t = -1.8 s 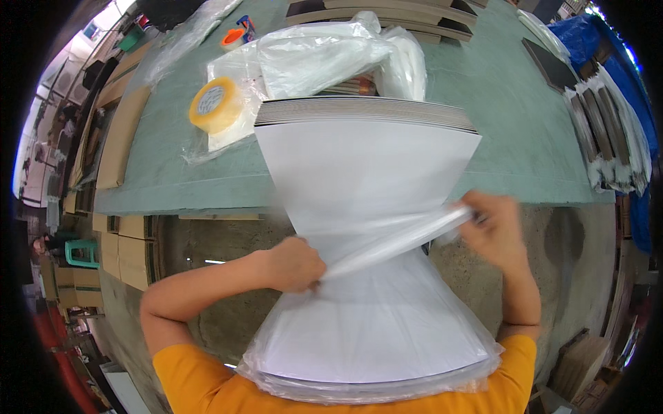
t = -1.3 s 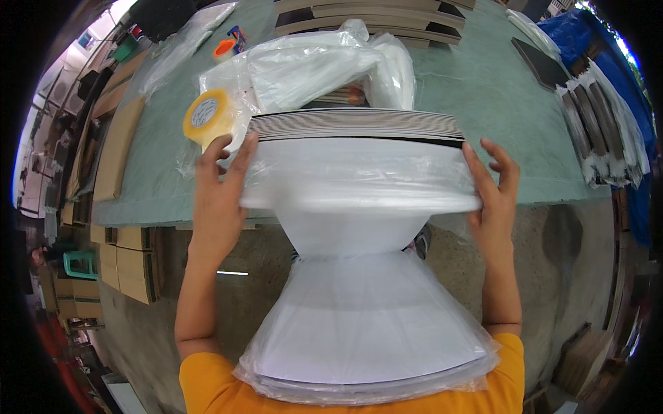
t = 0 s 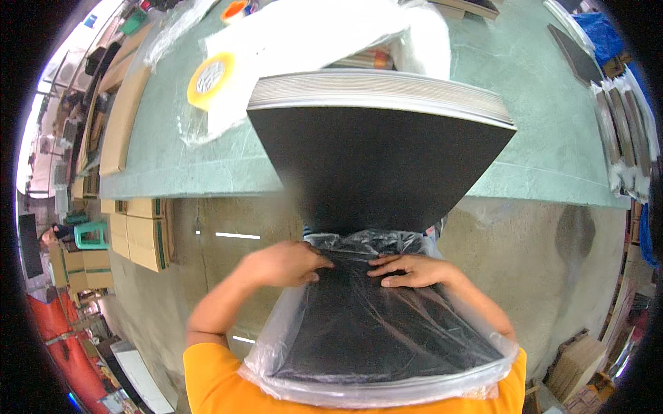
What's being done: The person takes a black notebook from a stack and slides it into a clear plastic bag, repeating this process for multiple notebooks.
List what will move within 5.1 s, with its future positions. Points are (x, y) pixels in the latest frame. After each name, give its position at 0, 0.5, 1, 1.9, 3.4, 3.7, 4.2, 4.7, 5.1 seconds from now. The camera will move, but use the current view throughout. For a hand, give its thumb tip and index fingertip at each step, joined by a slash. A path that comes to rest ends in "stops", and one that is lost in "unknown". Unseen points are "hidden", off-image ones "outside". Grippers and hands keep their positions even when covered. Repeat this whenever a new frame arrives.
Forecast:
thin black and white notebook: (373, 321) (372, 299) (374, 295) (387, 344) stops
clear plastic bag: (375, 323) (377, 301) (377, 298) (386, 345) stops
clear plastic bag: hidden hidden outside (382, 218) (357, 217) (348, 213) (337, 206) (362, 253) (390, 272)
clear plastic bag: hidden hidden hidden hidden hidden hidden (223, 186) (262, 215) (292, 236)
left hand: (319, 266)/(326, 257) (361, 8)/(358, 2) outside (276, 158)/(283, 170) (322, 205)/(316, 205) (336, 229)/(324, 226) (291, 215)/(284, 192) (359, 230)/(368, 236) (300, 326)/(295, 312)
right hand: (386, 288)/(371, 277) (379, 276)/(366, 263) (379, 274)/(366, 262) (495, 198)/(458, 187) (477, 220)/(470, 235) (391, 220)/(379, 221) (418, 242)/(414, 235) (383, 296)/(373, 276) (436, 265)/(431, 257)

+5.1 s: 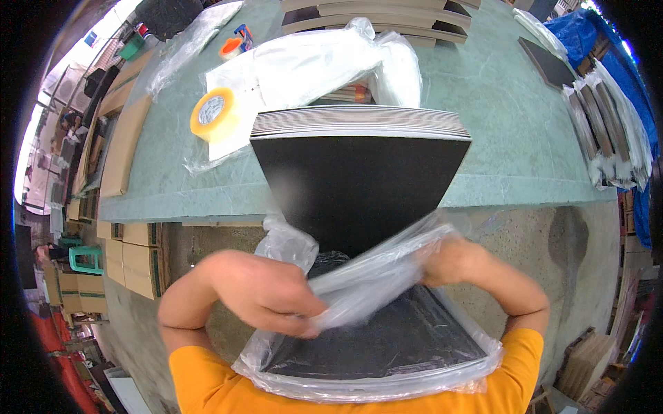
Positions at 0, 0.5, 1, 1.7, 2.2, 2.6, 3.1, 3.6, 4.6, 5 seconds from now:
thin black and white notebook: (360, 186) (360, 186) (347, 233) (371, 304) (369, 325) (364, 329) stops
clear plastic bag: (373, 277) (362, 202) (352, 218) (374, 308) (370, 327) (365, 332) stops
clear plastic bag: (285, 244) (271, 263) (238, 261) (240, 268) (253, 263) (354, 240) (399, 221) (359, 208) (339, 249) (395, 240)
left hand: (294, 321)/(290, 311) (258, 230)/(252, 224) (238, 211)/(241, 180) (292, 256)/(292, 250) (346, 267)/(346, 259) (359, 213)/(355, 199) (384, 236)/(372, 230) (335, 184)/(321, 207) (350, 251)/(346, 227) (342, 230)/(340, 215)
right hand: (418, 271)/(413, 265) (476, 182)/(476, 170) (494, 218)/(495, 188) (436, 235)/(433, 236) (380, 284)/(375, 267) (383, 251)/(377, 235) (425, 210)/(415, 187) (397, 244)/(399, 232) (428, 248)/(422, 221) (393, 257)/(382, 242)

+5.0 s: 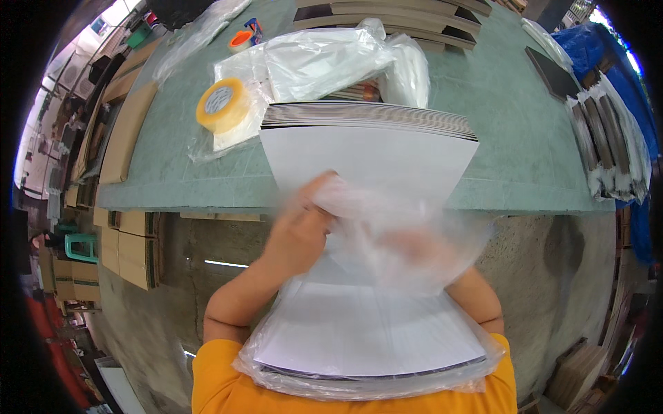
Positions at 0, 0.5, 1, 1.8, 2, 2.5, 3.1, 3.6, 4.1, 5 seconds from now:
thin black and white notebook: (368, 174) (368, 174) (368, 174) (358, 215) (367, 266) (363, 321) (359, 311) (369, 309) (365, 295) (382, 315)
clear plastic bag: (399, 236) (377, 277) (376, 225) (354, 207) (369, 263) (361, 325) (359, 314) (368, 313) (364, 298) (383, 317)
clear plastic bag: hidden hidden hidden hidden hidden hidden hidden hidden (337, 60) (324, 118)
left hand: (347, 224)/(346, 209) (322, 300)/(317, 293) (300, 259)/(295, 248) (237, 204)/(247, 179) (260, 257)/(280, 244) (290, 276)/(299, 268) (272, 301)/(282, 298) (330, 203)/(341, 191) (337, 32)/(336, 26) (335, 165)/(330, 163)
right hand: (395, 254)/(384, 239) (427, 297)/(421, 280) (441, 260)/(443, 250) (500, 224)/(493, 202) (462, 255)/(452, 248) (430, 292)/(427, 287) (454, 252)/(446, 256) (371, 278)/(362, 268) (368, 275)/(360, 266) (400, 241)/(398, 239)

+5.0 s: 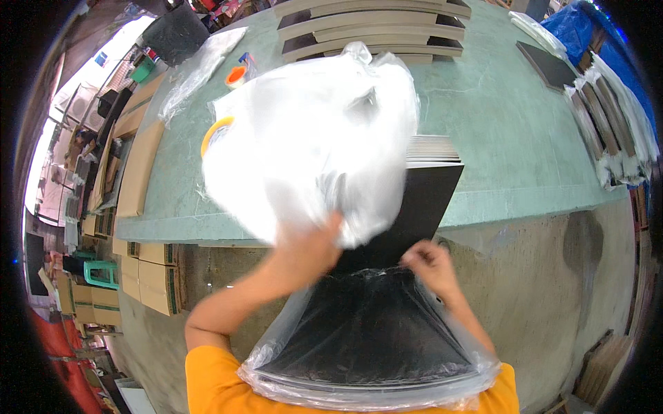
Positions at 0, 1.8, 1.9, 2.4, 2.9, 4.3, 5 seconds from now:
thin black and white notebook: (399, 228) (399, 228) (399, 228) (399, 228) (399, 228) (399, 228) (358, 237)
clear plastic bag: (311, 155) (393, 257) (366, 265) (375, 241) (400, 272) (369, 252) (330, 242)
bunch of clear plastic bags: hidden (232, 273) (219, 240) (259, 269) (297, 250) (267, 270) (261, 278)
left hand: (323, 200)/(321, 196) (195, 259)/(193, 257) (250, 245)/(247, 239) (230, 237)/(231, 243) (375, 300)/(388, 282) (296, 299)/(288, 289) (241, 231)/(252, 206)
right hand: (401, 263)/(400, 261) (473, 235)/(464, 235) (427, 256)/(420, 255) (475, 239)/(469, 251) (410, 293)/(410, 249) (474, 203)/(476, 189) (491, 229)/(478, 207)

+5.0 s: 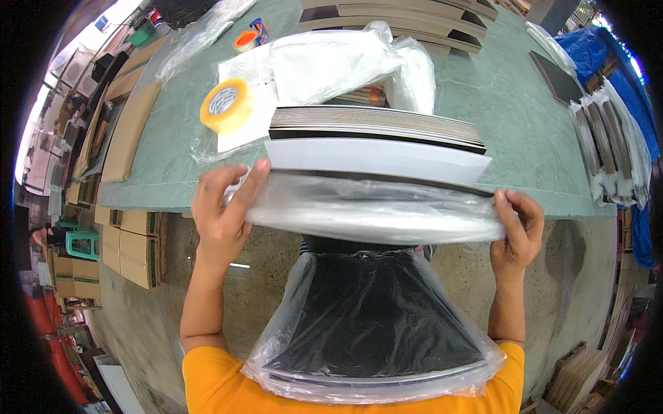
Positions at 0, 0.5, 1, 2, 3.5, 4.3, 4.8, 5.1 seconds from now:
thin black and white notebook: (373, 212) (378, 242) (372, 320) stops
clear plastic bag: (373, 209) (380, 237) (373, 323) stops
clear plastic bag: hidden hidden hidden (365, 231) (387, 241) (354, 208) (415, 233) (441, 260)
bunch of clear plastic bags: (256, 252) (250, 256) (256, 276) (311, 264) (287, 239) (255, 210) (347, 262) (290, 262)
left hand: (246, 197)/(266, 167) (299, 253)/(307, 254) (288, 258)/(292, 251) (362, 227)/(349, 169) (366, 243)/(355, 244) (249, 163)/(239, 153) (365, 236)/(382, 231) (331, 272)/(327, 279)
right hand: (503, 218)/(497, 195) (422, 250)/(417, 247) (467, 250)/(451, 250) (386, 268)/(378, 244) (415, 235)/(408, 239) (439, 246)/(432, 244) (396, 272)/(384, 239) (457, 290)/(448, 290)

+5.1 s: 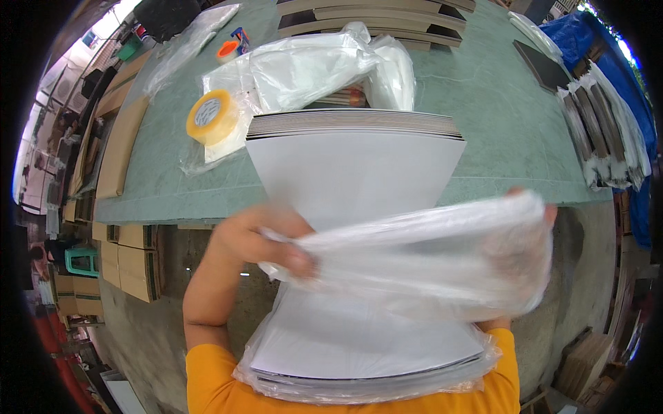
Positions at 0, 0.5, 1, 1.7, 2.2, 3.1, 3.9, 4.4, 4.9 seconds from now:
thin black and white notebook: (355, 181) (355, 181) (347, 218) (363, 300) (365, 321) stops
clear plastic bag: (425, 257) (386, 227) (338, 190) (364, 301) (365, 323) stops
bunch of clear plastic bags: (273, 267) (255, 244) (228, 236) (262, 279) (260, 255) (337, 235) (354, 240) (344, 253) (306, 216)
left hand: (314, 275)/(312, 282) (286, 275)/(275, 268) (230, 190)/(244, 154) (283, 254)/(282, 247) (347, 265)/(344, 262) (314, 213)/(306, 182) (282, 247)/(296, 234) (332, 244)/(326, 236) (267, 217)/(253, 205)
right hand: (444, 285)/(435, 286) (455, 198)/(459, 181) (479, 209)/(473, 172) (427, 238)/(423, 239) (373, 282)/(371, 268) (398, 236)/(395, 230) (456, 207)/(445, 207) (400, 241)/(397, 247) (401, 260)/(399, 252)

